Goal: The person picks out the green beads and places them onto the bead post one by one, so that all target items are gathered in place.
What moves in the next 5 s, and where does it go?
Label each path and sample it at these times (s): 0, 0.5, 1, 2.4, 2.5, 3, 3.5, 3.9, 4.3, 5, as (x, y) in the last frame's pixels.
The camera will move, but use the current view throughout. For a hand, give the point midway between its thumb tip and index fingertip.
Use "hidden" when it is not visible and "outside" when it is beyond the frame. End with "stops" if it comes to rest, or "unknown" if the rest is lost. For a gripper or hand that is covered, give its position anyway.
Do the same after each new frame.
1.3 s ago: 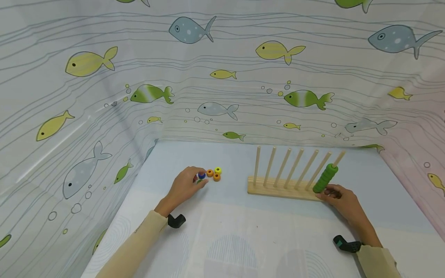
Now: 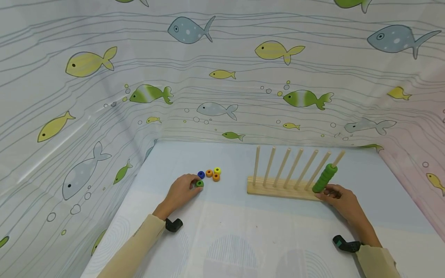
green wooden bead: (200, 184) (201, 182) (203, 179) (214, 170) (215, 169) (222, 166) (229, 159) (236, 154) (248, 146) (267, 139)
left hand: (197, 186) (197, 184) (200, 182) (211, 171) (212, 171) (220, 168) (227, 162) (234, 156) (246, 148) (266, 140)

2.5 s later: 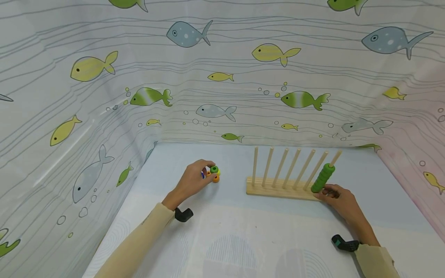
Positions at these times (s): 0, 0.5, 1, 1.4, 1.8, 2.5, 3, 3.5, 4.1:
green wooden bead: (214, 170) (221, 167) (227, 160) (234, 155) (245, 147) (264, 139) (281, 139) (298, 142) (324, 144)
left hand: (211, 172) (218, 169) (225, 162) (232, 157) (244, 148) (263, 140) (280, 142) (298, 144) (323, 146)

